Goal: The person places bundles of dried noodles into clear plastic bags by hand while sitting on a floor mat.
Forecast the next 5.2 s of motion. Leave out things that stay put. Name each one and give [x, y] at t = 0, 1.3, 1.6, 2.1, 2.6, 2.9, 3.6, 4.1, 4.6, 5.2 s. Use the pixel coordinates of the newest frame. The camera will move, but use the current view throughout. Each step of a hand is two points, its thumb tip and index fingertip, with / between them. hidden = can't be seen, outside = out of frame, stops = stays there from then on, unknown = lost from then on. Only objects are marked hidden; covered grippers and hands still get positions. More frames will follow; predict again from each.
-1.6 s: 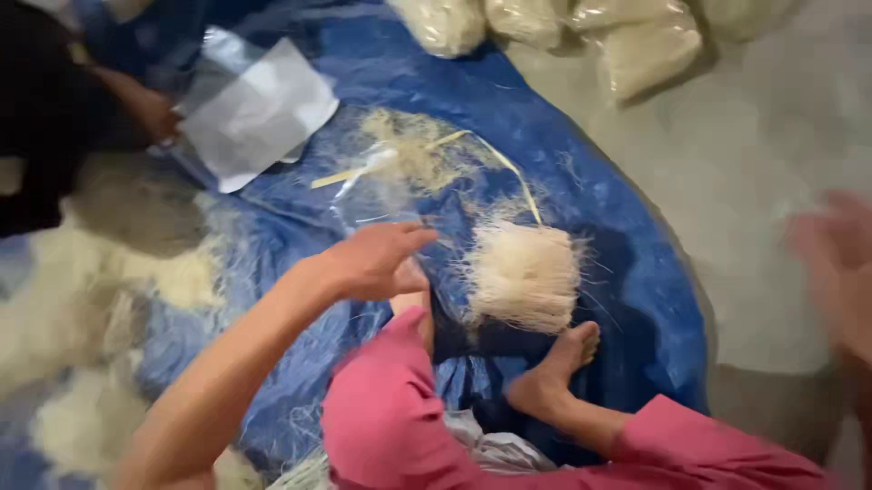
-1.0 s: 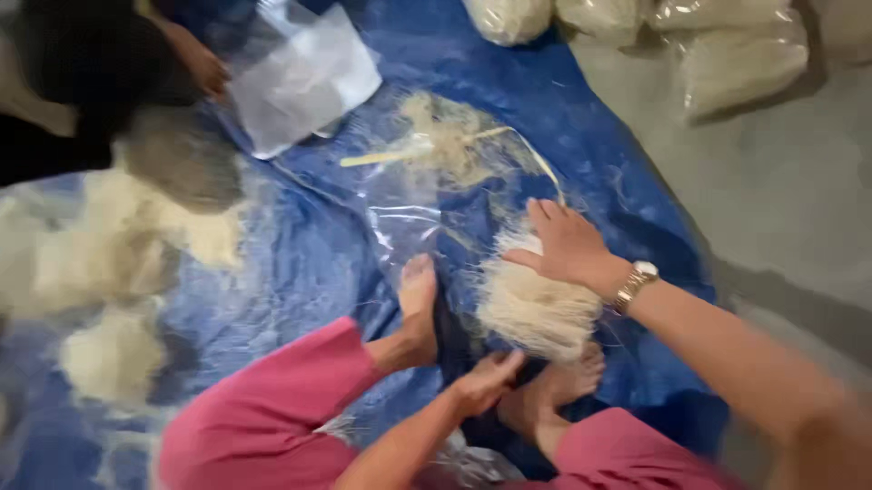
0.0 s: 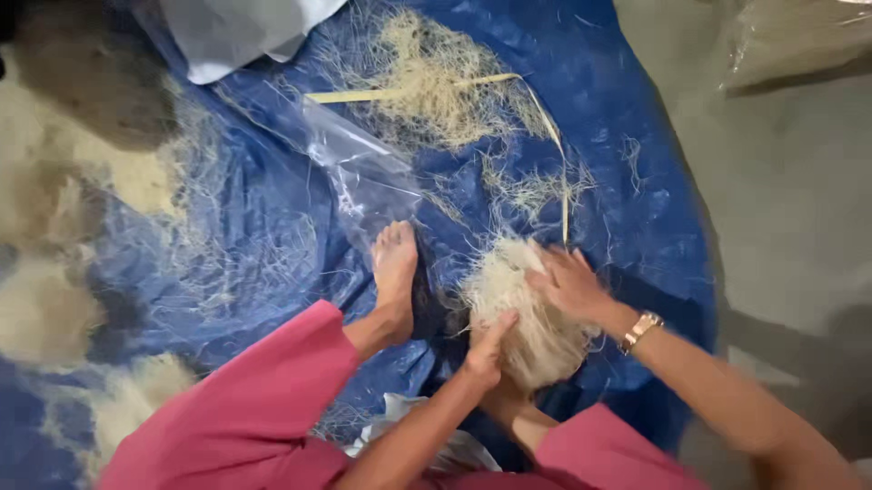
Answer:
bundle of dried noodles: [529, 313] [527, 260] [526, 269] [530, 257] [530, 257] [530, 257] [530, 257] [518, 251] [529, 245] [520, 275]
clear plastic bag: [361, 170] [361, 170] [361, 170] [361, 170] [373, 171] [379, 151] [366, 155] [387, 147] [386, 146] [373, 145]
left hand: [521, 314]/[498, 303] [505, 258]/[476, 262] [517, 326]/[466, 306] [346, 313]/[362, 303] [377, 246]/[369, 232] [396, 237]/[393, 209] [374, 247]/[379, 214] [396, 225]/[410, 188] [405, 241]/[418, 203] [515, 296]/[502, 279]
right hand: [525, 283]/[529, 244] [507, 274]/[541, 209] [523, 276]/[532, 202] [392, 318]/[391, 320] [412, 262]/[424, 227] [392, 267]/[384, 246] [422, 236]/[413, 207] [492, 307]/[553, 212] [483, 307]/[540, 219] [495, 290]/[532, 219]

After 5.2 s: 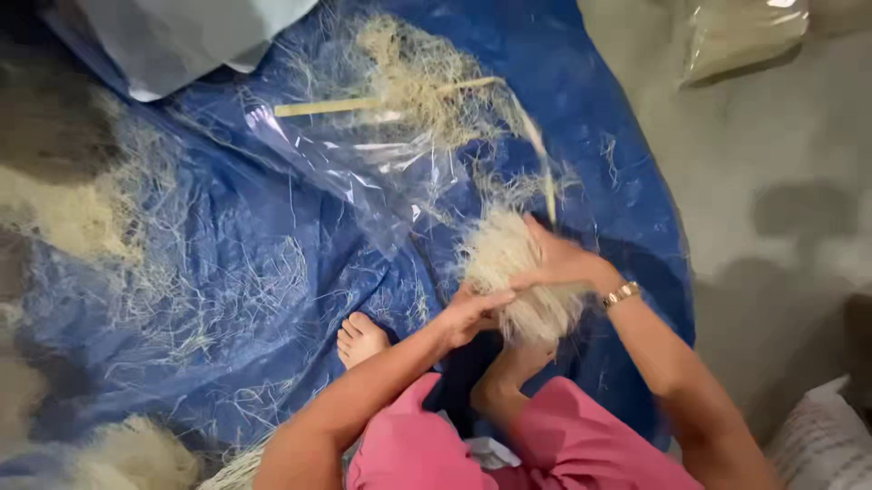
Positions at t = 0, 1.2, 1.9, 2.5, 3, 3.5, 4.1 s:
bundle of dried noodles: [520, 275] [448, 229] [453, 249] [462, 283] [446, 255] [452, 251] [453, 250]
clear plastic bag: [368, 170] [368, 170] [347, 134] [378, 151] [358, 186] [320, 185] [297, 177]
left hand: [526, 297]/[503, 281] [448, 248]/[400, 200] [381, 217]/[376, 208] [397, 236]/[413, 220] [401, 249]/[408, 219] [384, 262]/[388, 216] [368, 237]/[395, 213]
right hand: [506, 294]/[527, 218] [411, 251]/[455, 167] [437, 259]/[460, 205] [444, 318]/[466, 279] [422, 258]/[431, 211] [427, 259]/[417, 222] [424, 264]/[399, 231]

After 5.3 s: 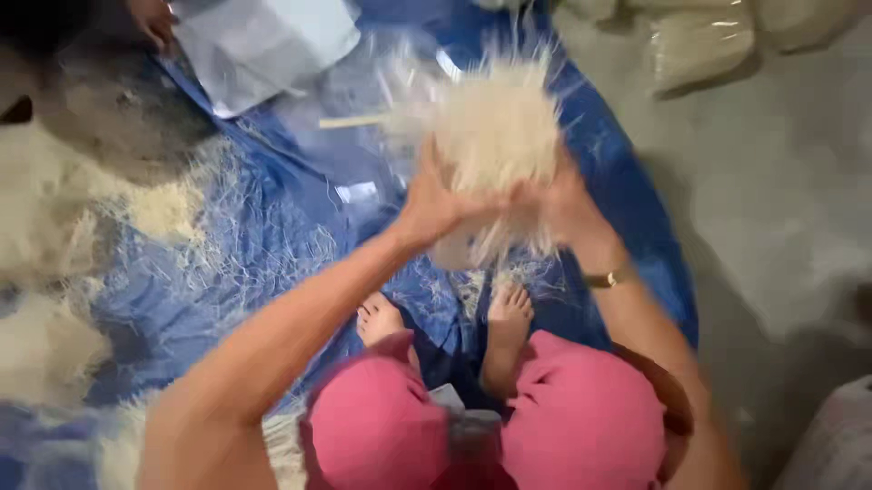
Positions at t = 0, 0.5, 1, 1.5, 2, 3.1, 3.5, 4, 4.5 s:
bundle of dried noodles: [497, 150] [532, 245] [504, 259] [504, 259] [504, 259] [513, 271] stops
clear plastic bag: [409, 143] [424, 226] [379, 225] [359, 147] [376, 109] [397, 241] [375, 218] [293, 113] [388, 165]
left hand: [514, 211]/[440, 131] [549, 267]/[489, 220] [464, 254]/[436, 252] [403, 219]/[408, 224] [370, 186]/[363, 135] [495, 260]/[447, 266] [470, 251]/[424, 246] [367, 212]/[328, 147] [387, 235]/[368, 210]
right hand: [492, 203]/[512, 152] [518, 250]/[538, 192] [528, 247]/[550, 206] [411, 184]/[416, 182] [445, 167]/[444, 159] [504, 281]/[513, 245] [467, 234]/[464, 207] [335, 129]/[327, 44] [439, 200]/[441, 207]

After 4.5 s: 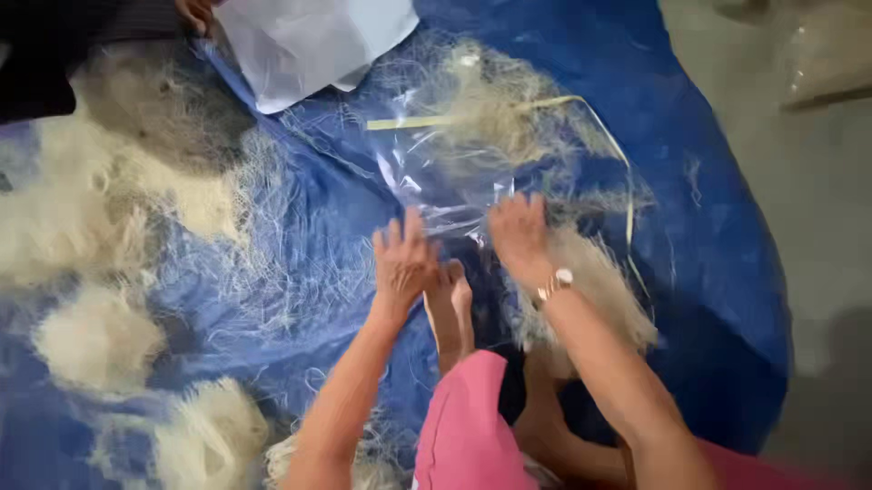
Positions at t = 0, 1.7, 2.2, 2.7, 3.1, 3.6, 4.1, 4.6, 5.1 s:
bundle of dried noodles: [586, 293] [586, 293] [569, 301] [469, 296] [472, 295] [481, 307] [493, 301] [476, 288] [484, 283]
clear plastic bag: [443, 170] [433, 193] [433, 193] [433, 193] [433, 193] [431, 189] [440, 190] [420, 191] [403, 201]
left hand: [436, 249]/[418, 222] [469, 294]/[473, 299] [499, 280]/[497, 257] [496, 347]/[484, 302] [453, 362]/[445, 348] [428, 256]/[434, 250] [420, 260]/[470, 250] [419, 268]/[419, 262] [444, 291]/[431, 282]
right hand: [499, 217]/[500, 225] [560, 294]/[625, 240] [564, 314]/[592, 274] [469, 351]/[472, 271] [475, 344]/[456, 281] [471, 339]/[459, 291] [455, 299]/[465, 260] [456, 272]/[478, 220] [453, 254]/[474, 233]

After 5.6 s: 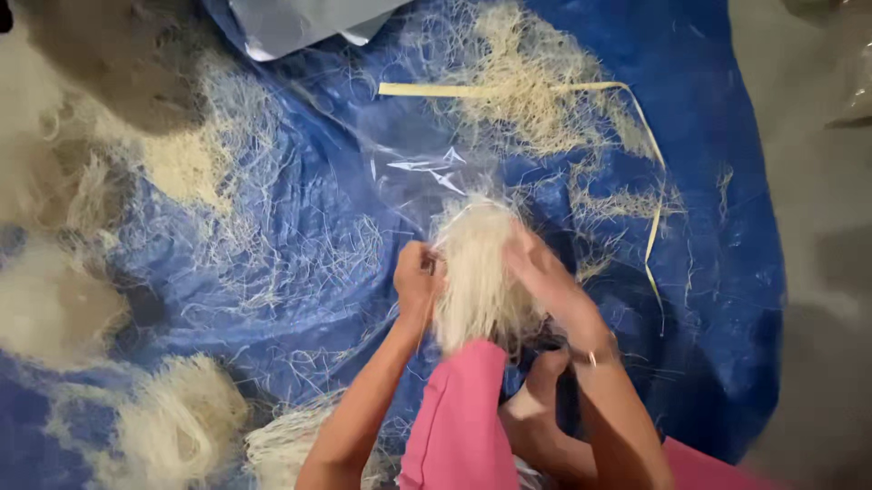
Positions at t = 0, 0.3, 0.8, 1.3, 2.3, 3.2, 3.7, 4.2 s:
bundle of dried noodles: [481, 272] [480, 262] [478, 241] [482, 247] [483, 242] [477, 244] [471, 235] [469, 236]
left hand: [436, 262]/[431, 259] [432, 258]/[428, 257] [458, 281]/[432, 248] [422, 255]/[418, 227] [450, 260]/[443, 247] [453, 269]/[452, 261] [445, 261]/[437, 264] [440, 263]/[439, 266]
right hand: [501, 245]/[507, 224] [440, 328]/[486, 239] [480, 278]/[502, 213] [458, 269]/[495, 202] [460, 270]/[470, 252] [466, 252]/[477, 230] [470, 298]/[506, 228] [475, 276]/[522, 229]

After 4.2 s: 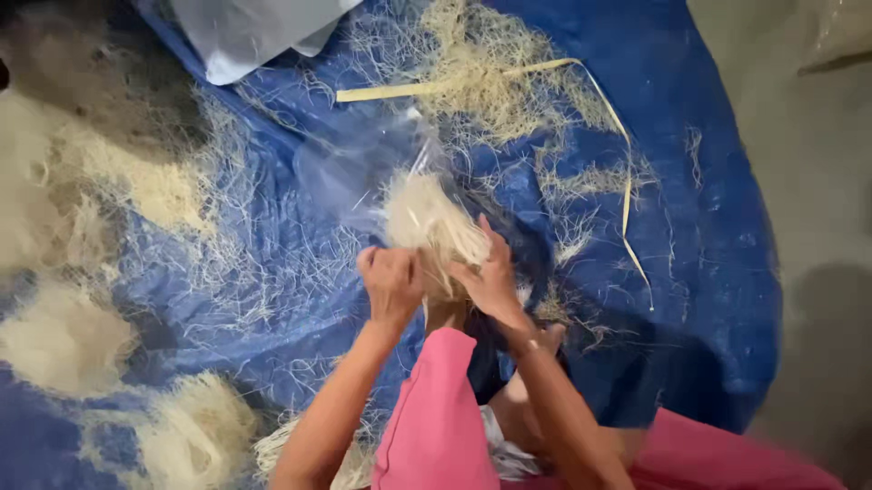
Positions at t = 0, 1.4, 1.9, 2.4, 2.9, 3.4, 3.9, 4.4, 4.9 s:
bundle of dried noodles: [436, 231] [410, 220] [426, 208] [416, 208] [390, 210] [394, 214] [457, 228] [427, 225] [420, 229]
clear plastic bag: [379, 177] [381, 187] [384, 186] [366, 179] [348, 185] [345, 184] [421, 203] [397, 192] [385, 191]
left hand: [414, 261]/[413, 263] [407, 255]/[357, 219] [399, 274]/[396, 259] [400, 229]/[396, 226] [410, 244]/[411, 242] [393, 231]/[383, 216] [429, 260]/[427, 264] [415, 231]/[407, 220] [399, 241]/[405, 236]
right hand: [449, 269]/[491, 217] [423, 282]/[461, 225] [438, 293]/[414, 272] [434, 262]/[471, 195] [413, 247]/[393, 228] [425, 244]/[455, 207] [489, 258]/[482, 259] [456, 275]/[447, 277] [452, 285]/[447, 275]

